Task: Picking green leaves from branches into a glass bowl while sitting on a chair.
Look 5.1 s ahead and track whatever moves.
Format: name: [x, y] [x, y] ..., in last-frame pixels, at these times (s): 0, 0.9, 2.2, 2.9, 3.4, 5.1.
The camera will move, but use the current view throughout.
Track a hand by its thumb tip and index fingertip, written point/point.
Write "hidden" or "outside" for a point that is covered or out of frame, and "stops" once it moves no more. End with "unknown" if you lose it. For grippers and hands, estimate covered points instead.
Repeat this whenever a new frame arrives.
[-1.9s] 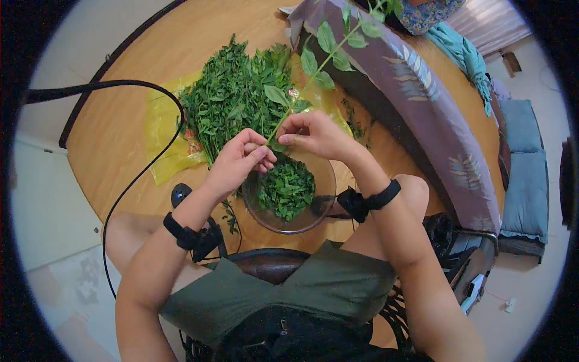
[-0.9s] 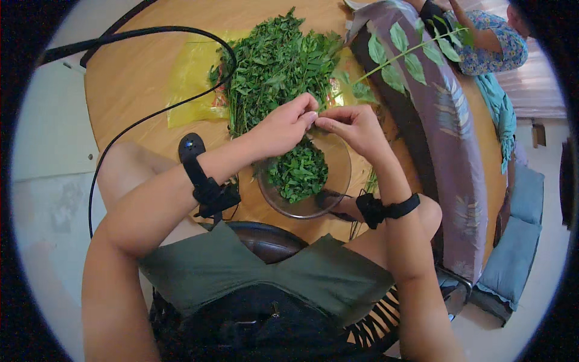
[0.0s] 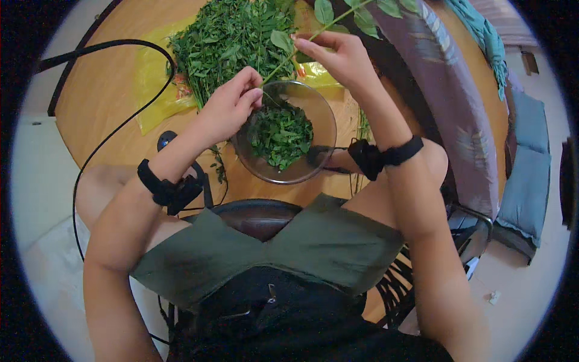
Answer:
long leafy green branch: [327, 26] [276, 44] [277, 36] [311, 34] [321, 33] [342, 25]
left hand: [259, 90]/[258, 91] [260, 71]/[259, 79] [247, 64]/[246, 81] [261, 71]/[259, 81] [260, 77]/[260, 84] [257, 87]/[255, 93]
right hand: [302, 44]/[309, 39] [276, 68]/[276, 62] [283, 98]/[286, 79] [270, 81]/[271, 75] [266, 86]/[267, 79] [269, 84]/[269, 84]

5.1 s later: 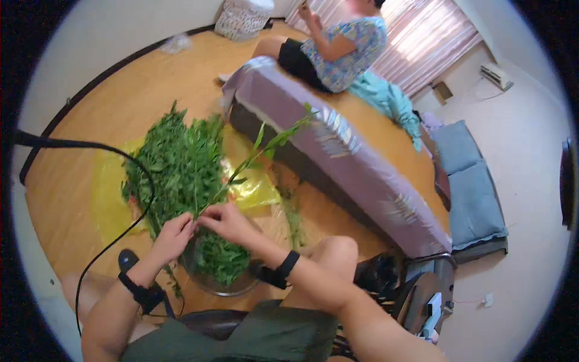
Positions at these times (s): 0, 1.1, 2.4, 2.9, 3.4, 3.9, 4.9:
long leafy green branch: [249, 161] [241, 170] [248, 162] [246, 180] [190, 156] [239, 174] [240, 165]
left hand: [193, 222]/[193, 226] [198, 218]/[198, 219] [195, 223]/[199, 222] [195, 212]/[195, 211] [170, 191]/[172, 199] [198, 212]/[197, 221] [197, 216]/[198, 224]
right hand: [201, 220]/[202, 218] [201, 218]/[207, 213] [213, 204]/[217, 205] [202, 214]/[204, 215] [217, 232]/[221, 226] [202, 216]/[206, 214] [214, 198]/[220, 186]

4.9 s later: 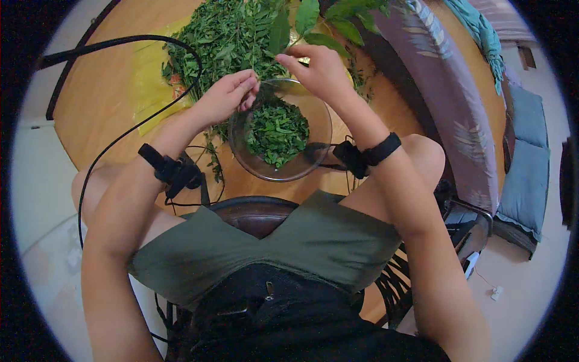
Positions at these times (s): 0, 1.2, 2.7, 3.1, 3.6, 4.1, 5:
long leafy green branch: [321, 22] [318, 39] [315, 47] [265, 43] [301, 49] [281, 48] [256, 50]
left hand: [255, 78]/[254, 90] [255, 84]/[251, 84] [244, 92]/[236, 88] [232, 91]/[224, 92] [249, 109]/[244, 104] [260, 101]/[258, 93] [231, 91]/[227, 90]
right hand: [283, 56]/[291, 45] [267, 83]/[269, 80] [261, 97]/[266, 95] [272, 95]/[280, 91] [273, 83]/[277, 80] [265, 94]/[269, 93] [286, 106]/[293, 103]

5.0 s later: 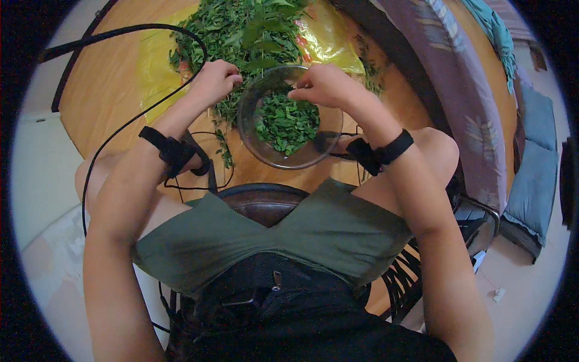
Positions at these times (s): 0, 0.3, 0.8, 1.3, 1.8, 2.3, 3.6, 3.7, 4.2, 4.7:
long leafy green branch: [264, 36] [289, 30] [298, 36] [261, 16] [285, 22] [288, 25] [287, 27] [292, 30] [280, 25] [294, 32]
left hand: [239, 77]/[235, 76] [258, 86]/[253, 84] [264, 91]/[261, 88] [245, 65]/[242, 70] [269, 75]/[267, 77] [268, 77]/[264, 80] [269, 75]/[264, 80] [270, 76]/[266, 80] [253, 65]/[251, 62] [267, 75]/[263, 78]
right hand: [295, 92]/[303, 90] [270, 76]/[275, 69] [271, 89]/[274, 86] [285, 77]/[286, 74] [277, 81]/[278, 74] [274, 82]/[274, 76] [271, 84]/[277, 83] [273, 90]/[279, 87] [277, 89]/[283, 86] [276, 83]/[279, 77]

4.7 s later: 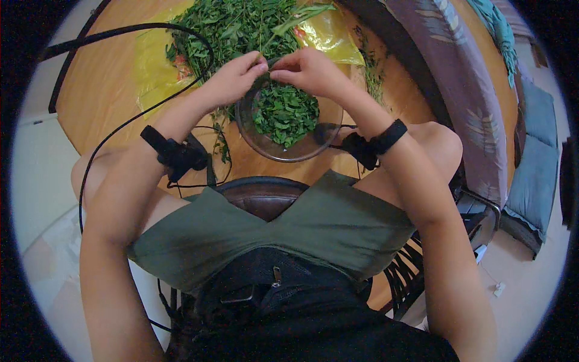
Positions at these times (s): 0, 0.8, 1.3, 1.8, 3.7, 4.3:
long leafy green branch: [291, 23] [336, 27] [312, 26] [295, 27] [296, 44] [295, 45]
left hand: [265, 66]/[261, 69] [285, 63]/[283, 77] [275, 69]/[277, 78] [271, 61]/[271, 66] [269, 82]/[265, 83] [265, 76]/[260, 75]
right hand: [274, 74]/[277, 68] [391, 35]/[398, 42] [304, 50]/[308, 40] [282, 64]/[280, 59] [281, 89]/[285, 83] [288, 86]/[288, 84]

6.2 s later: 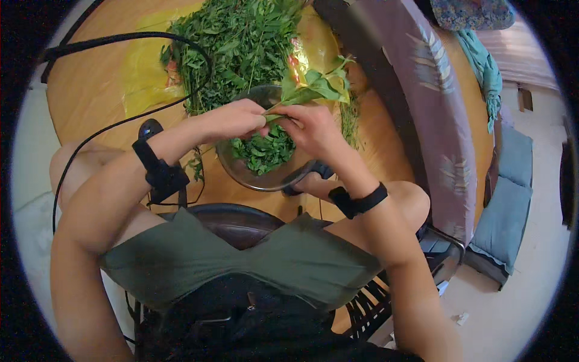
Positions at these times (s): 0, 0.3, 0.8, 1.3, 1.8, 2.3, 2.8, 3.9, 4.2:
long leafy green branch: [312, 86] [293, 64] [260, 45] [261, 55] [267, 57] [280, 68] [286, 78] [268, 49] [286, 66]
left hand: [262, 127]/[256, 133] [256, 111]/[257, 110] [241, 97]/[239, 96] [240, 105]/[239, 103] [244, 106]/[241, 106] [248, 111]/[247, 109] [243, 115]/[243, 110] [242, 91]/[235, 91] [255, 103]/[249, 100]
right hand: [280, 124]/[275, 111] [272, 120]/[273, 121] [255, 103]/[255, 110] [251, 106]/[252, 105] [252, 111]/[255, 103] [257, 118]/[260, 112] [254, 129]/[256, 118] [270, 112]/[272, 102] [262, 114]/[264, 106]

